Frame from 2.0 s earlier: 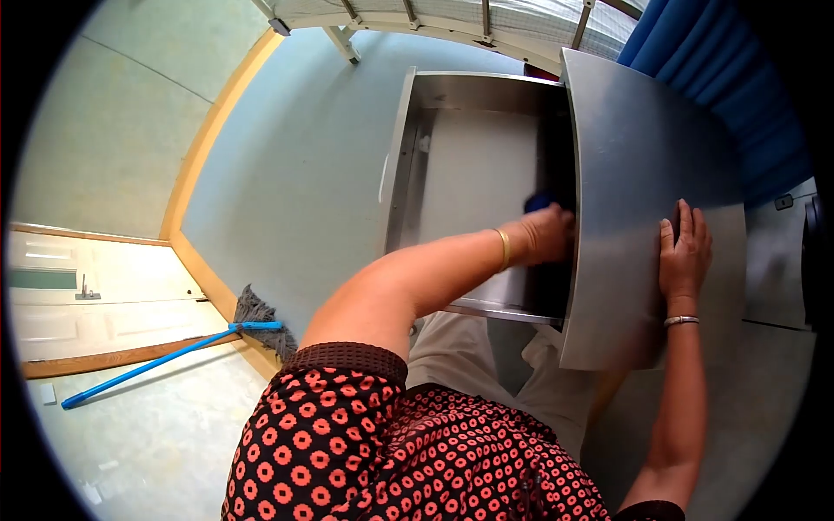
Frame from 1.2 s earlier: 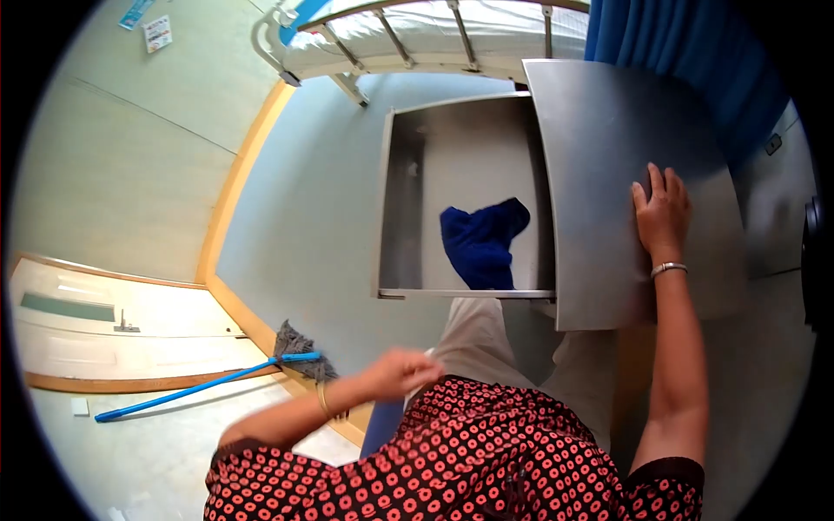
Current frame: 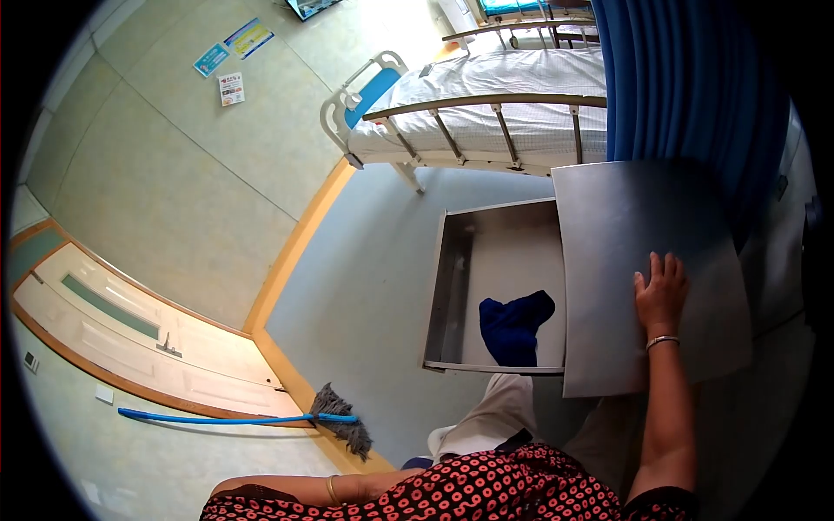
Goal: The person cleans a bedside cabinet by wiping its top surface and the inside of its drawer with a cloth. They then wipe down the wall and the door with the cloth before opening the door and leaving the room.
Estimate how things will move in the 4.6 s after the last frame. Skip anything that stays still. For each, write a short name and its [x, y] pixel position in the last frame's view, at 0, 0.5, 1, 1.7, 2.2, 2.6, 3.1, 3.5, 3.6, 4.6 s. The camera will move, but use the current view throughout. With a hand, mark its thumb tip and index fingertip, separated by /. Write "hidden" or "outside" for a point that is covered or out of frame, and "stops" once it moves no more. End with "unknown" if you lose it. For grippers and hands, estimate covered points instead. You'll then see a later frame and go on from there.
left hand: [422, 494]/[440, 484] [424, 496]/[441, 488] [436, 500]/[452, 492] [442, 494]/[459, 485] [441, 489]/[459, 480] [446, 483]/[465, 475] [472, 475]/[499, 461] [501, 430]/[522, 437] [493, 439]/[510, 447] [443, 458]/[459, 469]

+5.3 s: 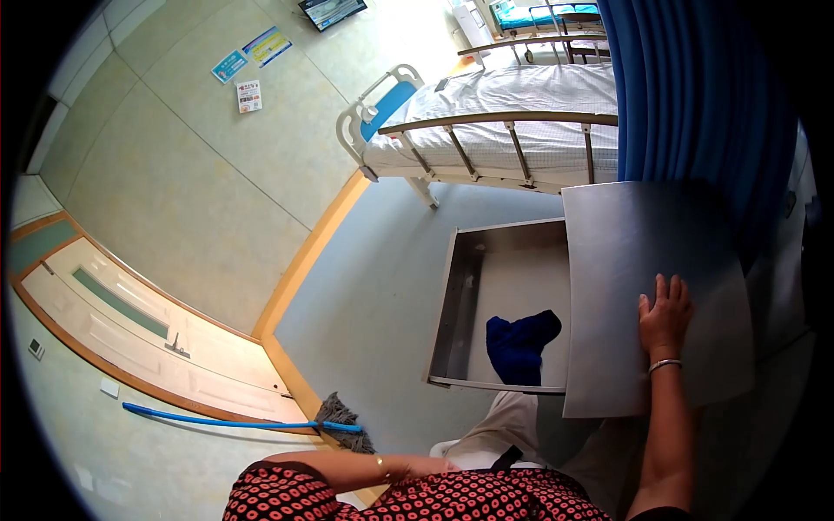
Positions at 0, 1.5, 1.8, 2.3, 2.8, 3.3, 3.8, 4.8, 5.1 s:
blue cloth: [520, 344] [520, 344] [520, 344] [520, 344] [520, 344] [520, 344] [520, 344] [504, 339] [600, 332]
left hand: [469, 478]/[475, 482] [568, 512]/[581, 511] [574, 509]/[583, 509] [575, 466]/[570, 458] [561, 473]/[562, 464] [449, 465]/[453, 460] [495, 392]/[490, 388] [504, 322]/[507, 313] [593, 320]/[592, 296]

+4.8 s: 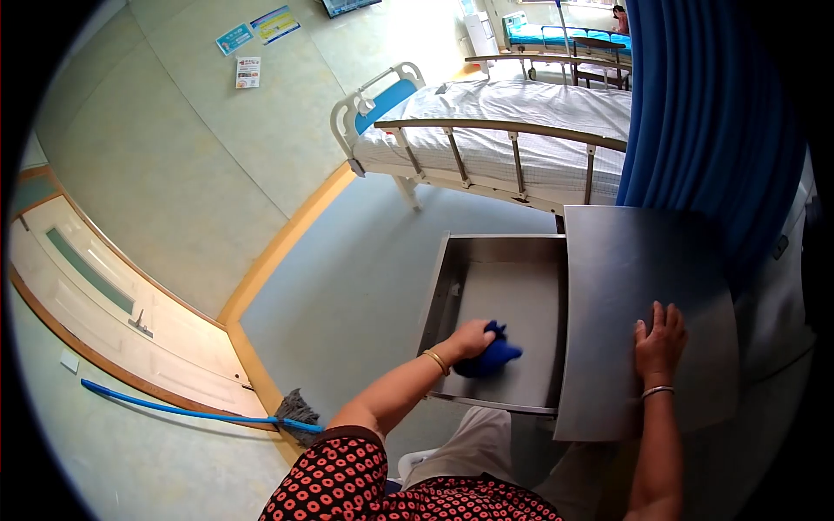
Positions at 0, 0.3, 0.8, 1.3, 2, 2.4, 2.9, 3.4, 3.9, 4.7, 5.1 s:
blue cloth: [490, 354] [605, 357] [605, 394] [623, 332] [635, 260] [640, 235] [651, 218] [671, 216] [671, 324] [707, 344] [590, 364]
left hand: [492, 336]/[495, 327] [599, 344]/[597, 319] [565, 390]/[566, 356] [508, 417]/[496, 404] [521, 419]/[511, 409] [514, 418]/[512, 406] [508, 419]/[512, 404] [501, 416]/[499, 404] [506, 412]/[497, 403] stops
right hand: [644, 324]/[660, 305] [645, 322]/[662, 305] [631, 378]/[645, 352] [598, 332]/[620, 310] [615, 254]/[634, 242] [627, 224]/[643, 216] [643, 201]/[655, 197] [666, 210]/[676, 207] [664, 331]/[679, 311] [688, 337]/[716, 329] [566, 385]/[592, 349]

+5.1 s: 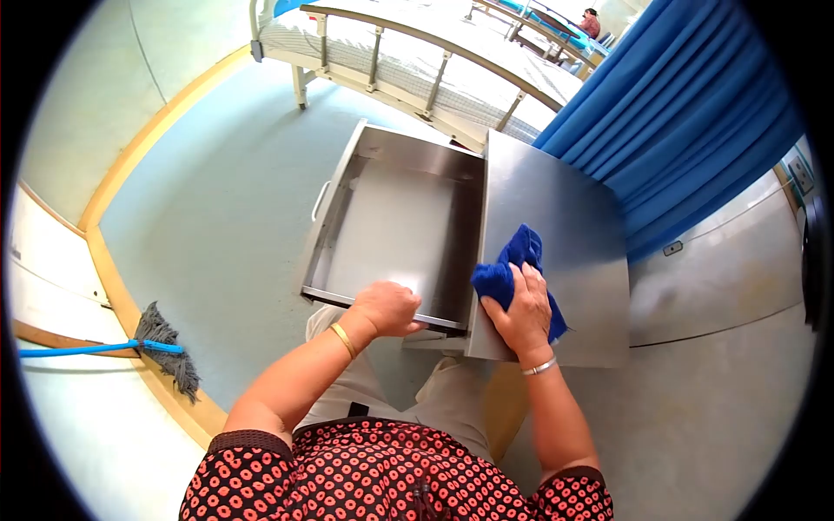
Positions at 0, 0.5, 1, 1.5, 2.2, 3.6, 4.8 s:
blue cloth: [517, 280] [429, 323] [371, 307] [385, 312] [376, 276] [423, 202] [299, 226]
left hand: [421, 326]/[402, 311] [334, 242]/[323, 222] [314, 229]/[307, 228] [322, 231]/[305, 230] [323, 232]/[303, 232] [429, 219]/[440, 211] [295, 214]/[296, 203]
right hand: [489, 299]/[518, 267] [399, 331]/[404, 305] [355, 326]/[347, 296] [354, 324]/[358, 294] [378, 284]/[379, 251] [493, 233]/[504, 205] [497, 229]/[506, 207]

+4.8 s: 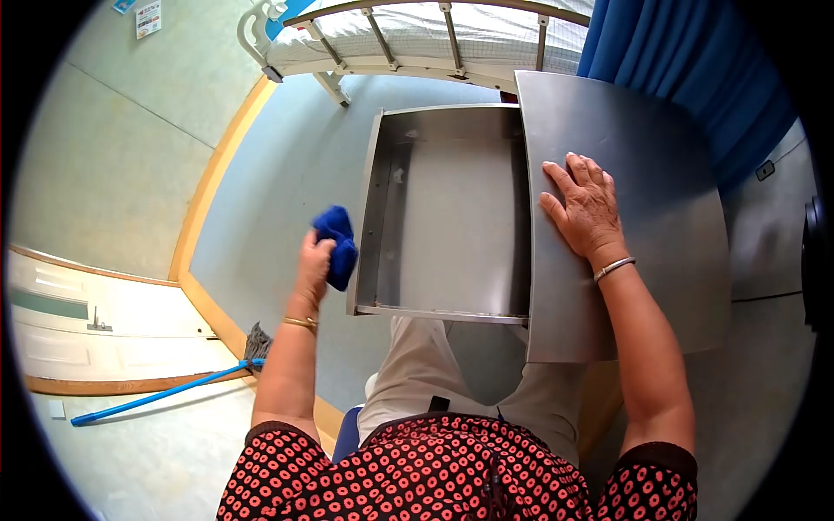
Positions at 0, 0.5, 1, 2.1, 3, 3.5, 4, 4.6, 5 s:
blue cloth: [336, 245] [453, 243] [511, 233] [509, 218] [559, 164] [595, 241] [585, 215] [587, 224] [581, 216]
stainless steel drawer: [443, 212] [496, 213] [524, 225] hidden hidden hidden hidden [607, 213] [590, 196]
stainless steel bedside cabinet: [623, 219] [623, 219] [623, 219] [626, 237] [651, 238] [679, 260] [665, 265] [659, 272] [643, 264]
left hand: [327, 235]/[328, 222] [456, 231]/[455, 227] [521, 235]/[510, 220] [553, 245]/[504, 217] [591, 196]/[564, 172] [633, 271]/[599, 247] [616, 251]/[584, 222] [612, 257]/[590, 227] [603, 248]/[585, 218]
right hand: [547, 198]/[552, 165] [548, 193]/[556, 163] [549, 191]/[556, 164] [729, 283]/[721, 297] [720, 342]/[714, 358] [749, 334]/[741, 347] [724, 385]/[717, 391] [727, 395]/[721, 395] [726, 330]/[739, 316]

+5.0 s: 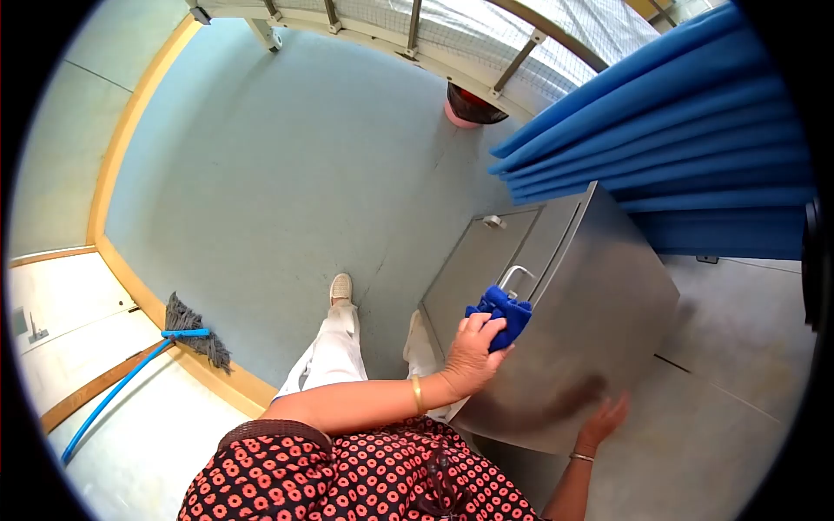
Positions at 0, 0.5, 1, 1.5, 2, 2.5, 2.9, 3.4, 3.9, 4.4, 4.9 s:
blue cloth: [500, 315] [529, 330] [587, 262] [606, 255] outside outside outside outside outside outside outside
left hand: [511, 352]/[503, 321] [436, 331]/[444, 318] [222, 346]/[223, 353] [222, 250]/[226, 251] [197, 153]/[200, 159] [204, 171]/[207, 178] [161, 96]/[165, 102] [151, 105]/[154, 112] [130, 80]/[133, 85] [134, 76]/[136, 82] [126, 86]/[129, 91]
right hand: [607, 405]/[622, 396] [525, 342]/[558, 323] [597, 268]/[615, 270] [607, 266]/[618, 272] outside outside outside outside outside outside outside

